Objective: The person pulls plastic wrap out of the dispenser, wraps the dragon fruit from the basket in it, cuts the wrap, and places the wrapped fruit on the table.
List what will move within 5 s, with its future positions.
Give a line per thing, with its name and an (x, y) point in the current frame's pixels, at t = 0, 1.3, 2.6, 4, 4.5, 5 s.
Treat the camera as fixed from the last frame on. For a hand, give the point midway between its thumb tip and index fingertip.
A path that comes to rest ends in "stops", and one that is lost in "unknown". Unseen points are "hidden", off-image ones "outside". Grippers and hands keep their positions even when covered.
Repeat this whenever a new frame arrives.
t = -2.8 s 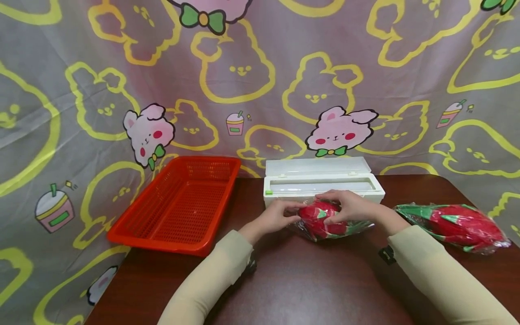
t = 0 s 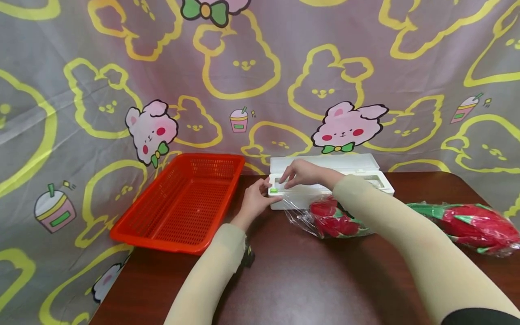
green sliding wrap cutter: (274, 190) (276, 190) (292, 189) (309, 189) (330, 189) (348, 188)
right hand: (282, 186) (279, 190) (296, 190) (311, 190) (333, 191) unknown

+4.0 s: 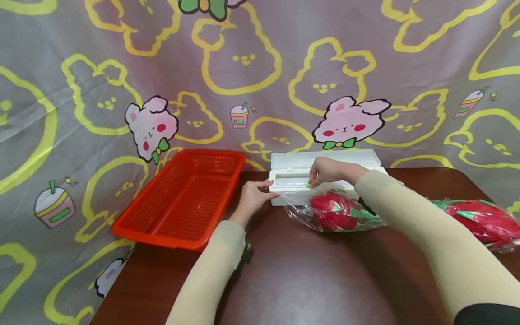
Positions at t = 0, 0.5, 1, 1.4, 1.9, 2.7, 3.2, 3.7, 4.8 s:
green sliding wrap cutter: (310, 186) (331, 185) (349, 185) (363, 184) (365, 184) (366, 183) (366, 184) hidden hidden
right hand: (312, 187) (334, 187) unknown

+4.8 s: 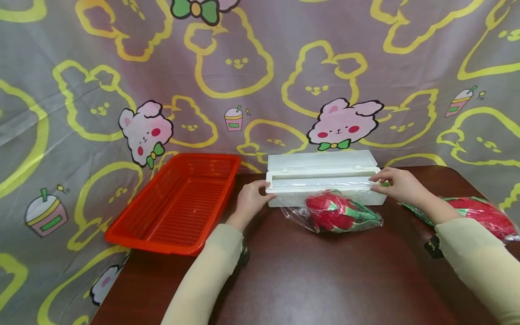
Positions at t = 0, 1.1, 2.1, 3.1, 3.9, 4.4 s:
left hand: (274, 189) (281, 196) (322, 198) (298, 214) (311, 203) (311, 212)
right hand: (372, 186) (364, 195) (350, 201) (350, 202) (343, 207) (340, 215)

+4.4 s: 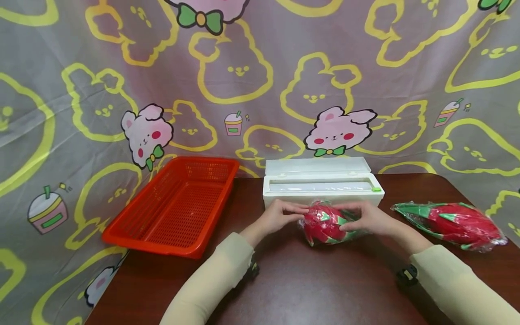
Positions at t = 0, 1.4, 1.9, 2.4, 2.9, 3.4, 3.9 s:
left hand: (307, 215) (306, 209) (312, 218) (310, 217) (309, 216) (302, 212) (299, 223)
right hand: (335, 218) (325, 215) (324, 213) (334, 212) (347, 226) stops

